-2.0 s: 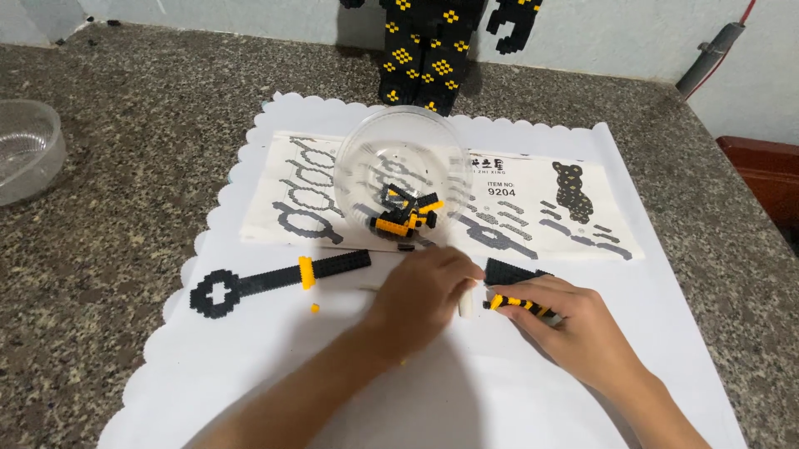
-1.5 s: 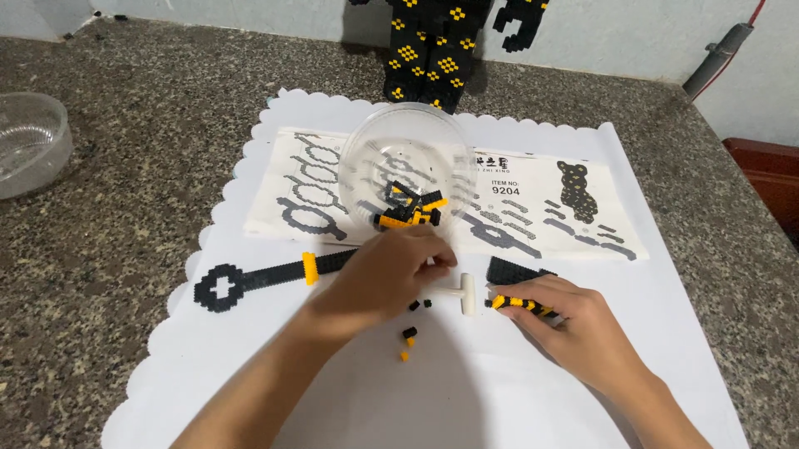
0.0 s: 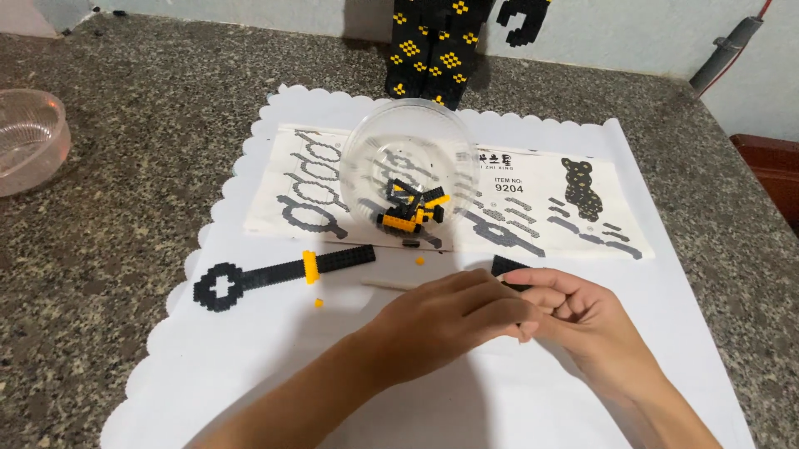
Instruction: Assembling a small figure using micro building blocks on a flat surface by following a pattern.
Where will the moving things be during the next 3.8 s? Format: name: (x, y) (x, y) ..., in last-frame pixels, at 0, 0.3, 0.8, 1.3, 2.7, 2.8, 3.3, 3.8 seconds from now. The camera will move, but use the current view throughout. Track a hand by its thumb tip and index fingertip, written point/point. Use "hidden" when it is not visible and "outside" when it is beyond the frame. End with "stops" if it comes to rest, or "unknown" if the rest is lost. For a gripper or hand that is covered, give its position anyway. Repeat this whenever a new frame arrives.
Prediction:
black and yellow striped block assembly: hidden hidden (508, 303) (525, 304) (531, 323) stops
left hand: (504, 313)/(521, 323) (501, 308)/(516, 326) (485, 293)/(496, 289) (425, 308)/(416, 310) (490, 308)/(480, 314) (488, 309)/(480, 314) (456, 296)/(478, 322) (480, 303)/(481, 313)
right hand: (522, 315)/(504, 278) (524, 319)/(502, 283) (528, 299)/(524, 248) (513, 317)/(505, 294) (506, 325)/(509, 322) (507, 325)/(509, 322) (506, 323)/(501, 315) (505, 321)/(503, 321)

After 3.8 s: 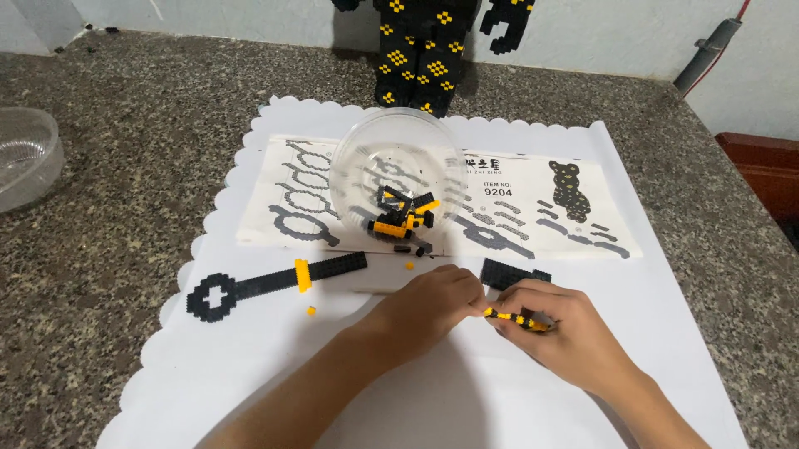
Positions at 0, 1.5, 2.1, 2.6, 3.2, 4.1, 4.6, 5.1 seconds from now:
left hand: (470, 305)/(471, 315) (476, 307)/(472, 314) (465, 307)/(473, 315) (442, 300)/(470, 316) (481, 309)/(473, 306) (477, 304)/(473, 314) (457, 307)/(472, 317) (462, 302)/(482, 308)

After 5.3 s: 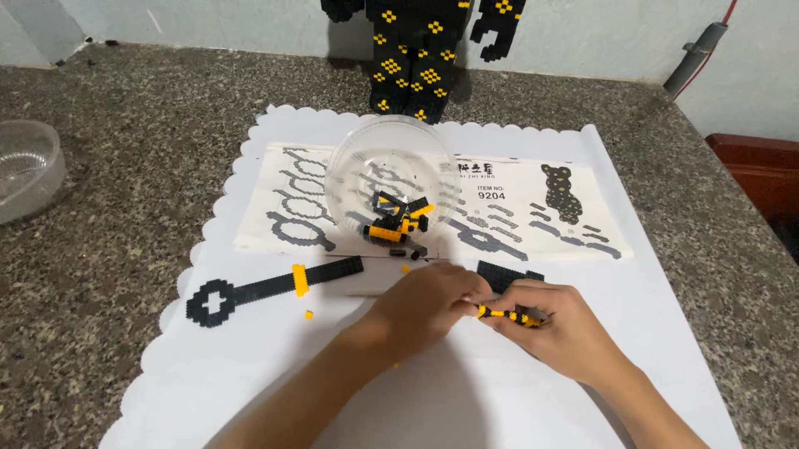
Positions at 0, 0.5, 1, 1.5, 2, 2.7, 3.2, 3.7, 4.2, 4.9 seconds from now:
black and yellow striped block assembly: (511, 316) (506, 315) (507, 317) (508, 316) (504, 315) (506, 316) (506, 315) (508, 316) (505, 315) (508, 266)
small white plastic hammer tool: (363, 296) (464, 287) (473, 295) (478, 291) (474, 292) (478, 295) (477, 290) (471, 296) (440, 258) (436, 296)
left hand: (468, 308)/(473, 306) (451, 282)/(459, 282) (478, 298)/(441, 319) (464, 301)/(477, 294) (457, 296)/(459, 306) (462, 304)/(476, 298) (455, 302)/(468, 307) (466, 297)/(467, 303) (424, 258)/(443, 262) (422, 286)/(427, 289)
right hand: (486, 322)/(483, 319) (490, 321)/(473, 305) (489, 321)/(475, 307) (488, 321)/(473, 308) (488, 321)/(474, 306) (488, 321)/(474, 308) (490, 322)/(477, 309) (490, 320)/(479, 307) (489, 320)/(475, 307) (494, 270)/(486, 247)

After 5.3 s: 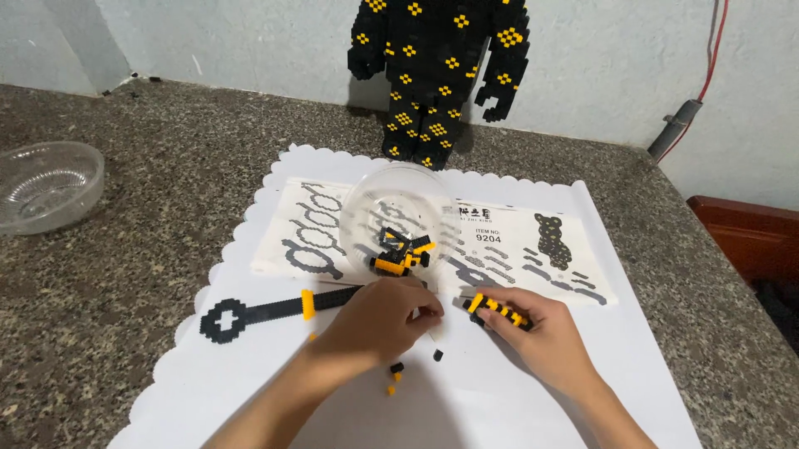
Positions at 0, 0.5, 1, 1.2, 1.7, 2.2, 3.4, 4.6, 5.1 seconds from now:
black and yellow striped block assembly: (498, 311) (481, 333) (481, 330) (480, 331) (475, 334) (475, 334) (501, 334) hidden hidden
tiny yellow block: (397, 377) hidden hidden hidden (450, 318) hidden hidden (457, 325) (462, 324)
tiny black block: (438, 355) (438, 355) (438, 355) (438, 355) (438, 355) (438, 355) hidden (476, 328) (474, 329)
left hand: (436, 318)/(438, 318) (398, 378)/(402, 377) (435, 322)/(433, 322) (442, 313)/(442, 316) (445, 317)/(454, 316) (442, 305)/(437, 308) (470, 339)/(466, 334) (479, 334)/(470, 326) (473, 328)/(475, 320)
right hand: (483, 313)/(475, 294) (467, 337)/(454, 322) (469, 335)/(458, 321) (475, 329)/(459, 326) (482, 326)/(459, 322) (479, 329)/(459, 322) (474, 340)/(467, 304) (483, 330)/(473, 298) (482, 334)/(472, 299)

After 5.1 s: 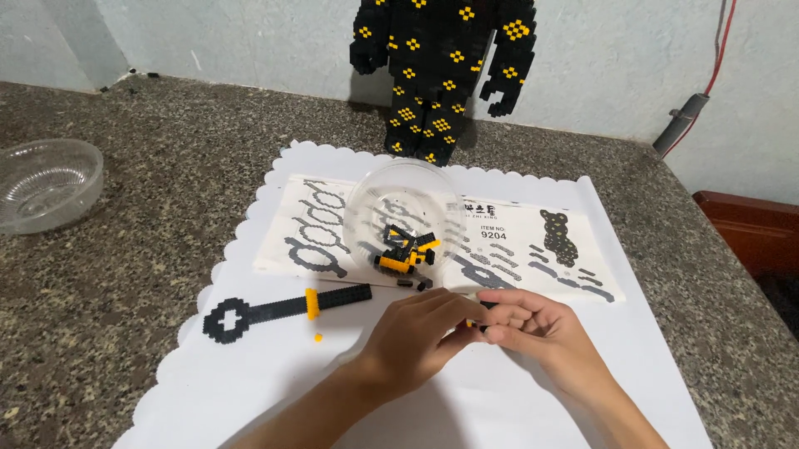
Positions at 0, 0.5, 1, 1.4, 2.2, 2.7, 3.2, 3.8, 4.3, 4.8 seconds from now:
left hand: (481, 328)/(483, 319) (485, 331)/(486, 324) (485, 325)/(484, 321) (485, 328)/(482, 322) (487, 329)/(478, 330) (487, 333)/(491, 330) (490, 340)/(496, 340) stops
right hand: (489, 333)/(478, 298) (492, 336)/(478, 301) (499, 334)/(483, 299) (498, 335)/(481, 301) (494, 340)/(480, 315) (496, 339)/(484, 312) (502, 351)/(485, 324) (503, 352)/(489, 323) (499, 340)/(480, 308) (491, 345)/(481, 302)

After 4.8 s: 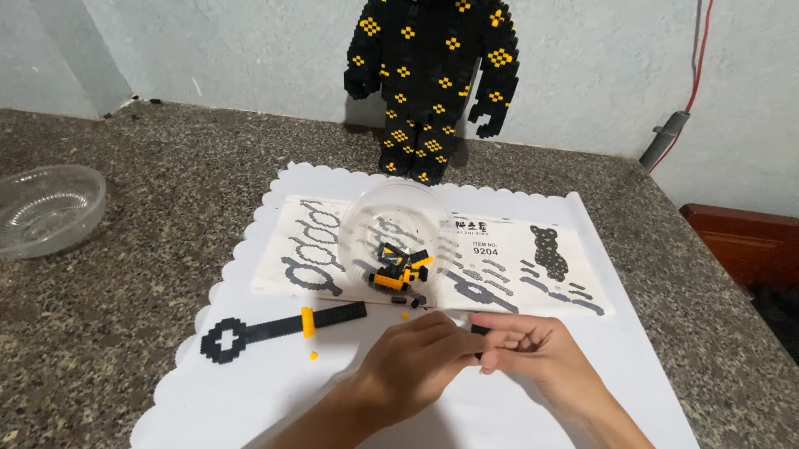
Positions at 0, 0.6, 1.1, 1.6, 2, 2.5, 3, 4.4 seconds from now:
left hand: (477, 350)/(482, 354) (465, 328)/(470, 321) (435, 300)/(437, 292) (445, 319)/(454, 314) (449, 338)/(455, 334) (449, 338)/(456, 337) (449, 333)/(456, 335) (451, 341)/(457, 340)
right hand: (482, 361)/(472, 318) (485, 345)/(479, 310) (451, 358)/(451, 344) (466, 355)/(460, 330) (468, 354)/(462, 340) (468, 354)/(460, 342) (468, 351)/(449, 327) (470, 355)/(461, 345)

